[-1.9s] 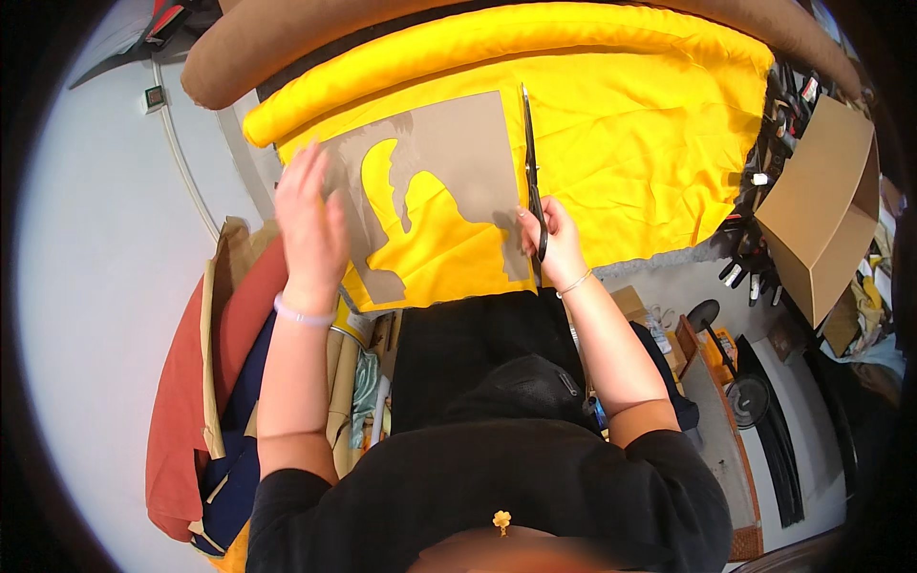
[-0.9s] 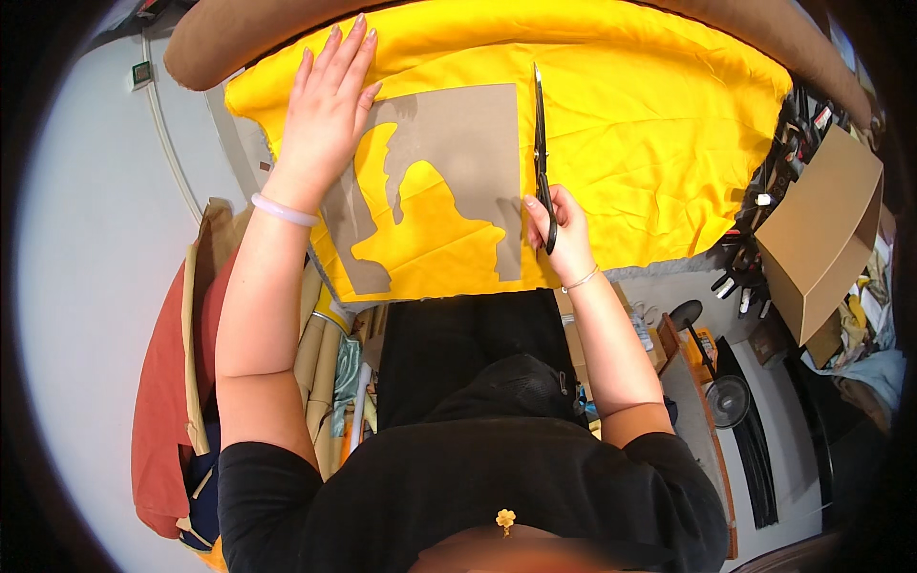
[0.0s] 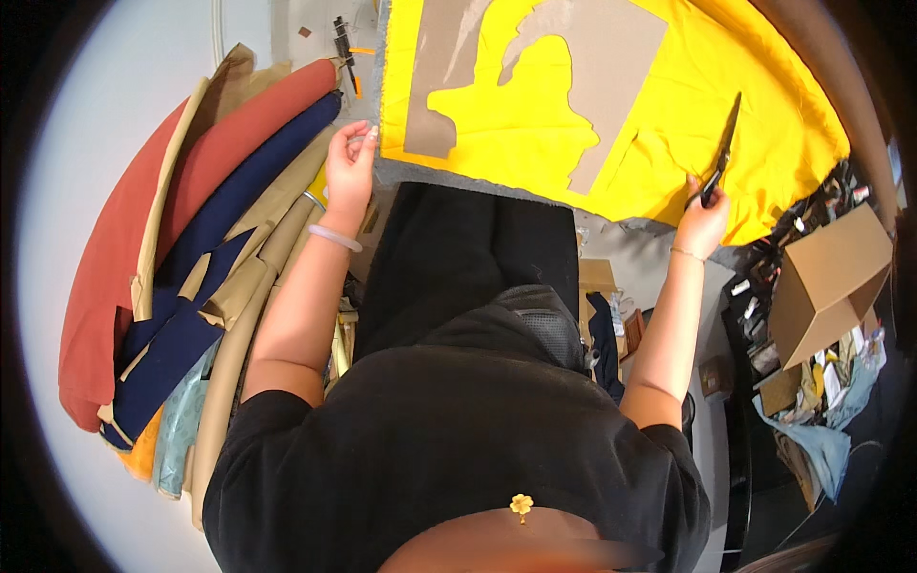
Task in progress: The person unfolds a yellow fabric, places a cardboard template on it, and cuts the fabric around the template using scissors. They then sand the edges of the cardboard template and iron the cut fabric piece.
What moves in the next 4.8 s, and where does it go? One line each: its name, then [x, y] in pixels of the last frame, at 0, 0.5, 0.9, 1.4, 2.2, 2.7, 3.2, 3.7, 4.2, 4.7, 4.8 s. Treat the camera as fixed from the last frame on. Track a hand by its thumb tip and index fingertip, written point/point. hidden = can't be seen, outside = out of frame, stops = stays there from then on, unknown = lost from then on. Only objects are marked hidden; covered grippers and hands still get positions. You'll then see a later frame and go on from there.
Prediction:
black tailor's scissors: [722, 158] [716, 156] [714, 158] [714, 158] [743, 177] [760, 81] [741, 91] [738, 73] [734, 62] stops
yellow fabric piece with cardboard template: [519, 83] [524, 63] [523, 68] [522, 73] [517, 66] stops
left hand: [371, 136]/[363, 126] [391, 140]/[372, 124] [394, 143]/[382, 134] [391, 148]/[381, 140] [527, 116]/[524, 69] [631, 80]/[634, 45] [625, 82]/[628, 47] stops
right hand: [691, 179]/[709, 192] [664, 187]/[685, 181] [619, 183]/[632, 175] [647, 184]/[666, 180] [719, 216]/[718, 208] [777, 131]/[787, 131] [763, 132]/[767, 131] [762, 120]/[767, 114] [761, 111]/[769, 102] stops

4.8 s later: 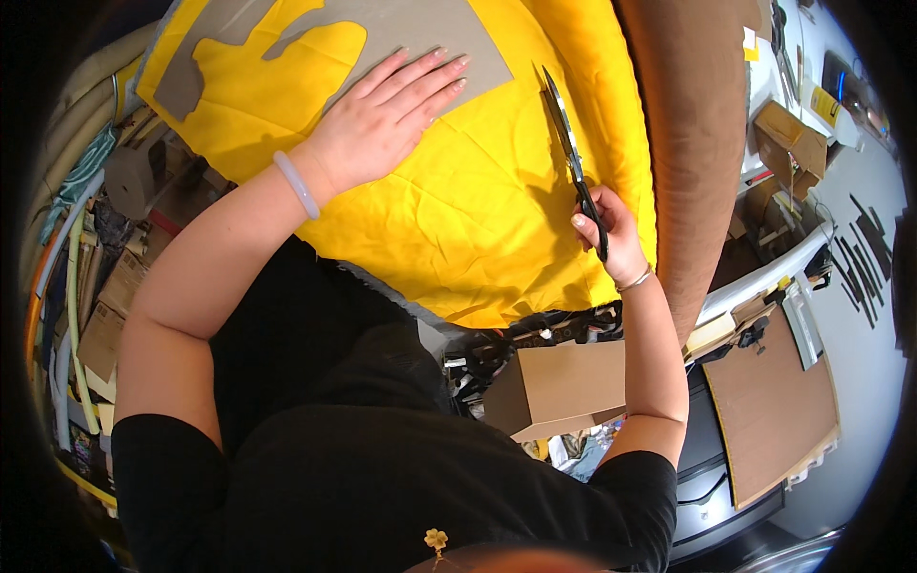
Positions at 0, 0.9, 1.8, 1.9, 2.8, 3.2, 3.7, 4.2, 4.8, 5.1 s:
black tailor's scissors: [575, 163] [579, 144] [572, 122] [571, 121] [566, 103] [566, 101] [559, 78] [559, 79] [547, 47] [544, 50]
left hand: [418, 115]/[459, 83] [424, 117]/[462, 85] [426, 118]/[464, 87] [425, 118]/[463, 87] [432, 121]/[468, 88] [432, 120]/[471, 87] [434, 123]/[471, 88] [437, 126]/[470, 91] stops
right hand: [566, 218]/[583, 214] [572, 202]/[583, 194] [562, 182]/[576, 175] [562, 182]/[576, 175] [556, 165]/[571, 158] [555, 162]/[572, 161] [549, 139]/[565, 137] [546, 137]/[565, 138] [534, 109]/[553, 108] [531, 109]/[554, 110]

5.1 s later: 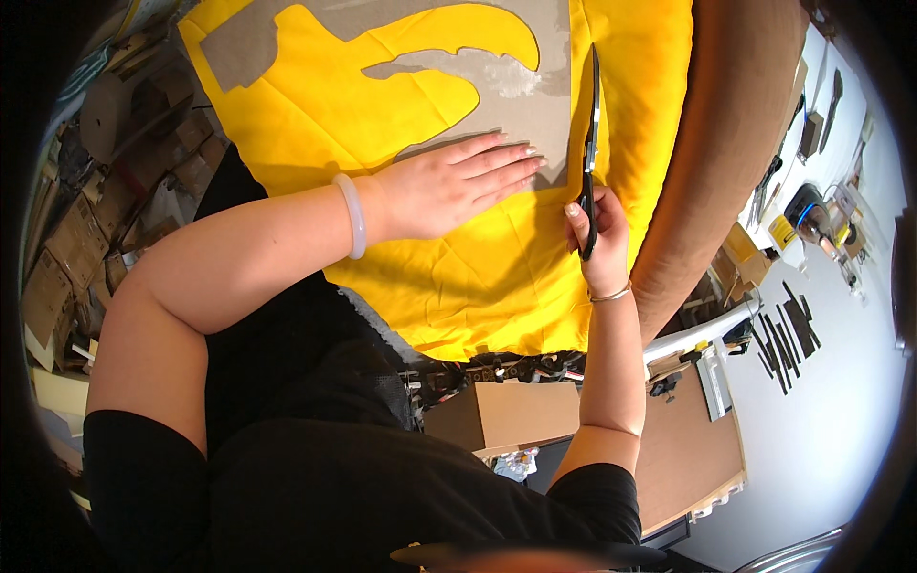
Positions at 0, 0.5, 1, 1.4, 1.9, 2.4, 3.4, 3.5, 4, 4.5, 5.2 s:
black tailor's scissors: [589, 153] [596, 125] [595, 121] [596, 123] [600, 86] [599, 85] [599, 42] [599, 40] [596, 41] [600, 19] [486, 205]
roll of yellow fabric: [652, 100] [652, 100] [652, 100] [652, 100] [652, 100] [652, 100] [652, 100] [652, 100] [652, 100] [652, 100] [612, 151]
left hand: [484, 201]/[522, 177] [489, 202]/[524, 178] [490, 205]/[523, 180] [491, 204]/[524, 179] [488, 204]/[522, 180] [488, 207]/[523, 181] [487, 206]/[526, 177] [487, 206]/[526, 177] [486, 208]/[524, 180] [485, 209]/[524, 179] [623, 73]/[677, 77]
right hand: [564, 204]/[577, 207] [574, 180]/[579, 180] [566, 176]/[581, 177] [567, 176]/[582, 178] [571, 140]/[587, 145] [571, 135]/[588, 144] [577, 85]/[584, 100] [576, 85]/[585, 99] [569, 84]/[588, 100] [576, 60]/[588, 78] [460, 254]/[489, 260]

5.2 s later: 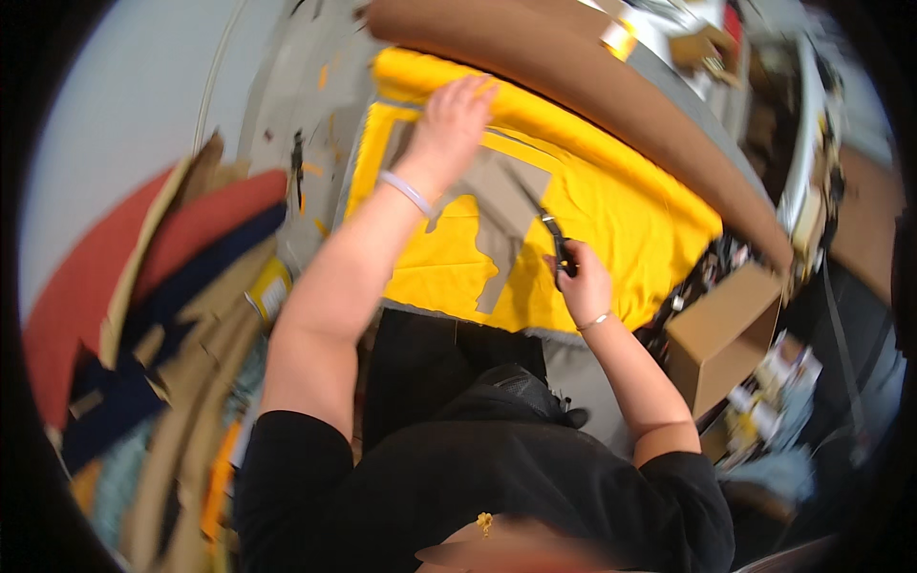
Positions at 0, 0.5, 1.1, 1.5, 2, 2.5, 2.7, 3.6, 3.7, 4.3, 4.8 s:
black tailor's scissors: [549, 225] [466, 247] [471, 277] [475, 300] stops
roll of yellow fabric: [562, 126] [580, 134] [561, 282] [387, 495] [359, 561] outside [336, 570] [325, 551] [321, 553] outside [247, 528]
left hand: [486, 122]/[494, 93] [483, 112]/[523, 86] [332, 389]/[333, 374] [360, 527]/[329, 537] outside outside outside outside outside outside [529, 439]/[527, 440]
right hand: [549, 260]/[566, 249] [471, 288]/[478, 268] [536, 405]/[527, 406] [526, 490]/[495, 508] [332, 556]/[308, 570] [297, 565]/outside [303, 564]/outside [296, 546]/[302, 563] [294, 549]/[300, 564] [258, 543]/[251, 547] [247, 495]/[242, 497]

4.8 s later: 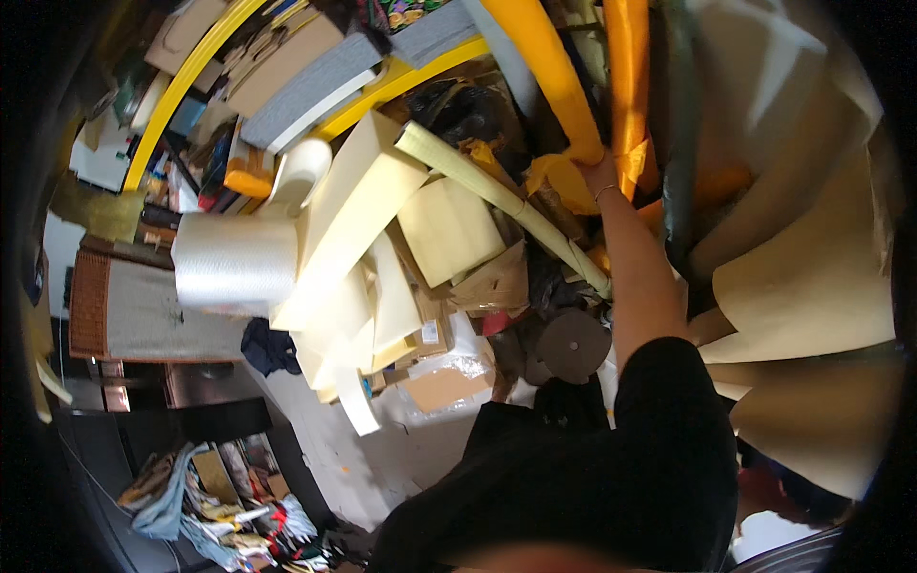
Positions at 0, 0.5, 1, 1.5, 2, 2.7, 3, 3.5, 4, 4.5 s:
black tailor's scissors: outside outside outside [537, 571] [532, 572] [558, 520] [569, 511] stops
roll of yellow fabric: [542, 54] [559, 157] [559, 157] [559, 157] hidden hidden hidden hidden hidden hidden
yellow fabric piece with cardboard template: [565, 559] [565, 559] [565, 559] [565, 559] [565, 559] [565, 559] [542, 550] stops
left hand: [390, 513]/[388, 508] [387, 365]/[391, 360] [496, 379]/[500, 378] [542, 492]/[549, 493] [629, 518]/[630, 517] [590, 531]/[591, 526] stops
right hand: [581, 153]/[584, 137] [547, 343]/[547, 330] outside [512, 560]/[514, 565] [512, 560]/[508, 559] [558, 509]/[553, 506] [570, 501]/[563, 498] [575, 504]/[571, 502] [579, 503]/[575, 501] [583, 501]/[575, 501]

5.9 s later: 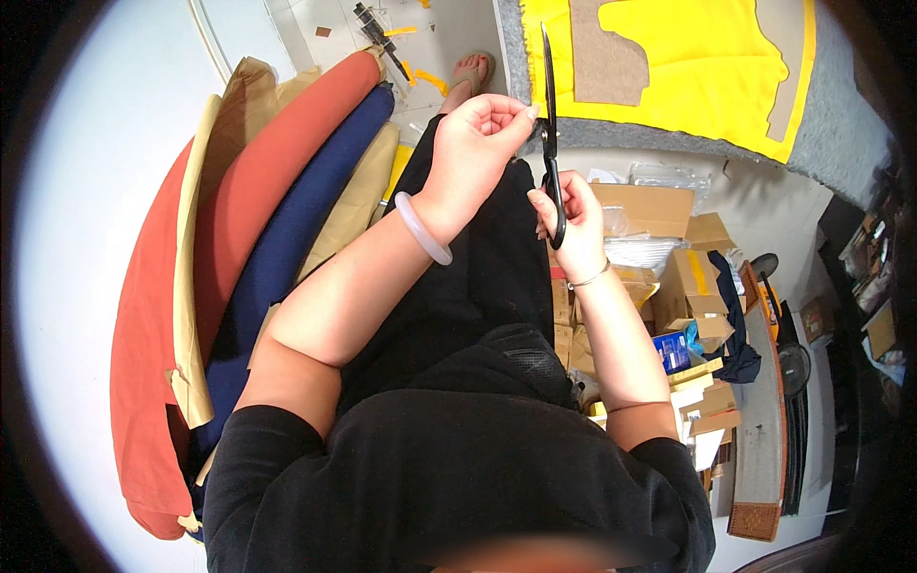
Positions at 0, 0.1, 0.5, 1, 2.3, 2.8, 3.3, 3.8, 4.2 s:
black tailor's scissors: [550, 139] [549, 140] [554, 121] [558, 107] [557, 66] [556, 51] [560, 38] [557, 21] outside
yellow fabric piece with cardboard template: [676, 46] [675, 46] [675, 40] [676, 34] [691, 14] stops
left hand: [532, 115]/[528, 117] [532, 117]/[528, 119] [534, 118]/[532, 120] [534, 123]/[531, 123] [533, 134]/[531, 134] [532, 138]/[529, 137] [533, 145]/[529, 142] stops
right hand: [525, 197]/[543, 197] [525, 196]/[543, 197] [528, 178]/[546, 179] [531, 163]/[548, 165] [530, 121]/[551, 130] [528, 105]/[549, 115] [530, 94]/[551, 105] [537, 71]/[547, 85] [535, 47]/[547, 63]

